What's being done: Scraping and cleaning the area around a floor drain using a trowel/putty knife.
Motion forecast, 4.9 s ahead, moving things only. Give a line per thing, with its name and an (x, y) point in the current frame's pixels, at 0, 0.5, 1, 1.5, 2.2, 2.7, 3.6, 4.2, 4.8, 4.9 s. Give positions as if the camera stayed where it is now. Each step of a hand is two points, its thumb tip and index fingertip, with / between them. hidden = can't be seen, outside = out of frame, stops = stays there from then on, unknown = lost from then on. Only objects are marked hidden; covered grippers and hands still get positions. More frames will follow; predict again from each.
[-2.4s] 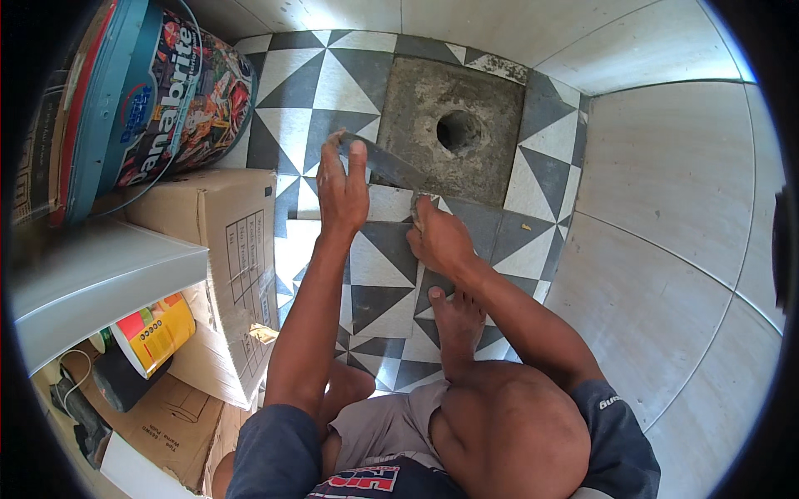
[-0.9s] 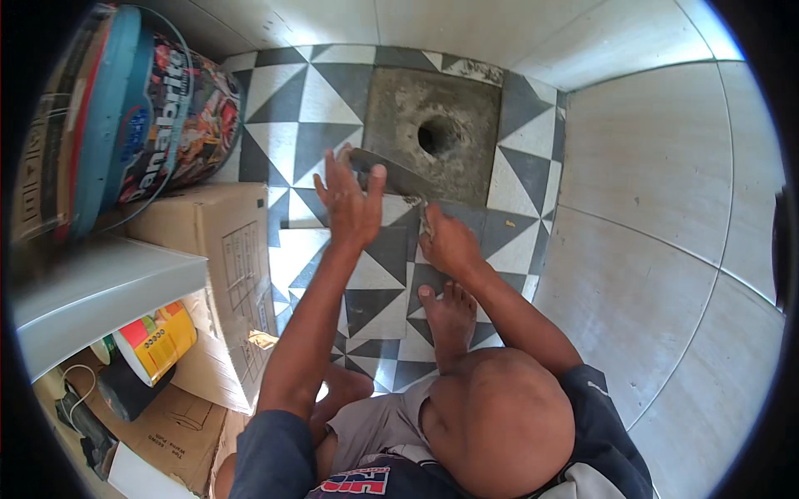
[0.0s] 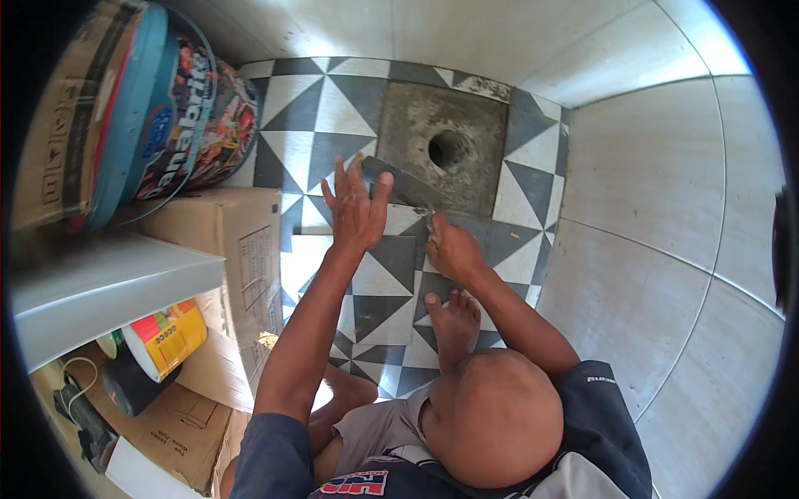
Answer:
metal trowel with wooden handle: (409, 190) (398, 187) (414, 187) (423, 195) (395, 189) (412, 192) (437, 199) (423, 193) (452, 167) (442, 165)
right hand: (429, 248)/(436, 230) (427, 247)/(434, 229) (436, 254)/(443, 236) (434, 254)/(440, 236) (428, 249)/(433, 232) (437, 253)/(444, 234) (453, 253)/(459, 236) (447, 248)/(454, 232) (454, 236)/(461, 227) (446, 230)/(454, 221)

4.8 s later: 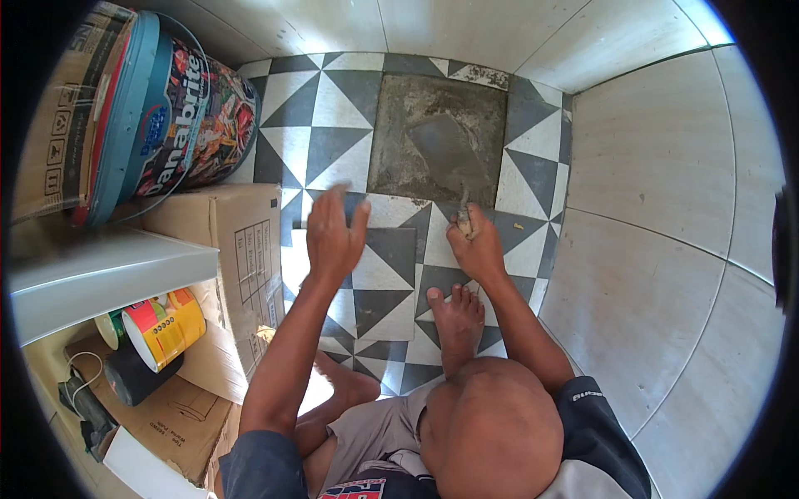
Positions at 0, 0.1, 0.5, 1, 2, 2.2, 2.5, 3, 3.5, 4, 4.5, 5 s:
metal trowel with wooden handle: (451, 158) (440, 157) (474, 154) (493, 153) (434, 201) (437, 200) (436, 198) (442, 205) (445, 203) (445, 201) (448, 190) (441, 191)
left hand: (374, 209)/(353, 187) (398, 239)/(382, 216) (420, 201)/(407, 169) (424, 196)/(411, 189) (348, 194)/(345, 189) (335, 182)/(324, 171) (338, 158)/(319, 143) stops
right hand: (454, 228)/(461, 220) (446, 222)/(454, 214) (459, 218)/(465, 215) (461, 209)/(466, 211) (472, 244)/(474, 226) (479, 245)/(480, 227) (485, 234)/(485, 215) (480, 239)/(482, 221) (493, 238)/(492, 219) (494, 225)/(491, 206) (498, 213)/(495, 195) (489, 214)/(487, 197)

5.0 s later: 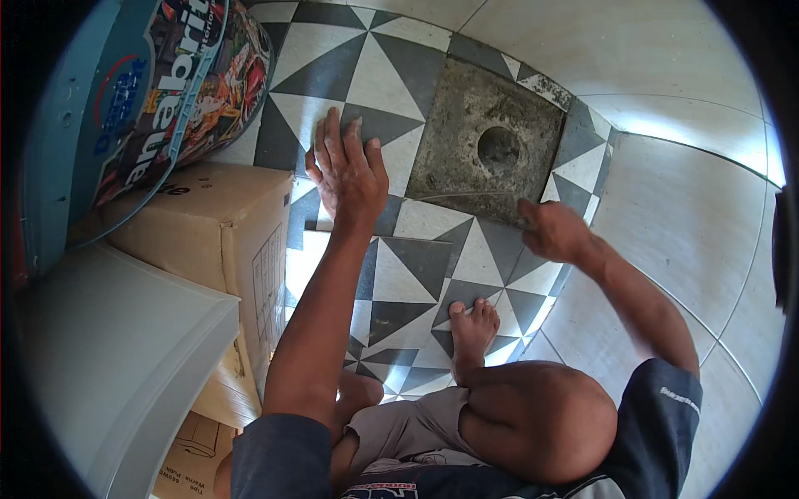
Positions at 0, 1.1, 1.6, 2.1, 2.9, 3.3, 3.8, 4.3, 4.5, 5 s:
metal trowel with wooden handle: (481, 201) (473, 201) (475, 196) (483, 193) (590, 98) (448, 153) (431, 153) (418, 186) (411, 197) (412, 191)
left hand: (374, 143)/(355, 120) (373, 143)/(353, 120) (373, 140)/(355, 118) (377, 138)/(357, 116) (380, 148)/(358, 109) (371, 197)/(377, 140) (399, 167)/(382, 135) (484, 143)/(469, 109) (481, 151)/(472, 118) (469, 133)/(448, 98)
right hand: (529, 236)/(529, 218) (528, 239)/(527, 221) (529, 234)/(526, 215) (534, 229)/(534, 212) (565, 198)/(573, 184) (428, 215)/(452, 206) (415, 214)/(434, 211) (405, 221)/(424, 220) (404, 231)/(420, 227) (429, 230)/(436, 218)

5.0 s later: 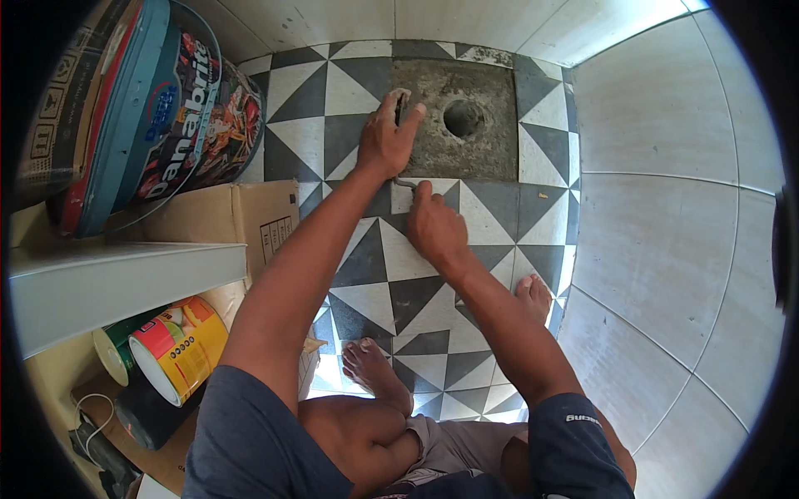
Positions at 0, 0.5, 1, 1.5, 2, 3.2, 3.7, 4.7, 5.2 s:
metal trowel with wooden handle: (397, 175) (451, 132) (462, 154) (455, 160) (452, 157) (457, 160) stops
left hand: (423, 108)/(403, 92) (390, 110)/(375, 91) (387, 134)/(383, 107) (374, 128)/(370, 101) (361, 125)/(356, 100) (359, 126)/(353, 107) stops
right hand: (424, 208)/(428, 196) (468, 179)/(480, 170) (501, 178)/(517, 169) (492, 160)/(503, 149) (484, 143)/(483, 128) (494, 151)/(494, 137) stops

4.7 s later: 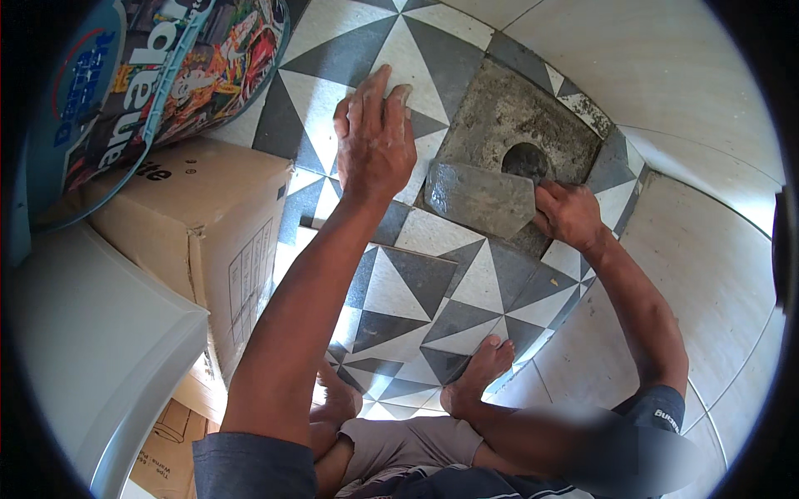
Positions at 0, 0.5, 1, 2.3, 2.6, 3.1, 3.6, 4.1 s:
metal trowel with wooden handle: (493, 202) (493, 201) (486, 201) (592, 236) (582, 265) (535, 236) (541, 223) (542, 225)
left hand: (402, 115)/(403, 90) (402, 114)/(404, 89) (404, 116)/(404, 92) (440, 151)/(428, 96) (448, 205)/(452, 138) (534, 223)/(528, 183) (523, 195)/(504, 191) (541, 225)/(529, 205)
right hand: (532, 214)/(539, 203) (529, 216)/(538, 205) (527, 215)/(536, 204) (612, 284)/(625, 274) (582, 317)/(597, 312) (548, 263)/(570, 242) (634, 196)/(629, 177) (606, 173)/(590, 193)

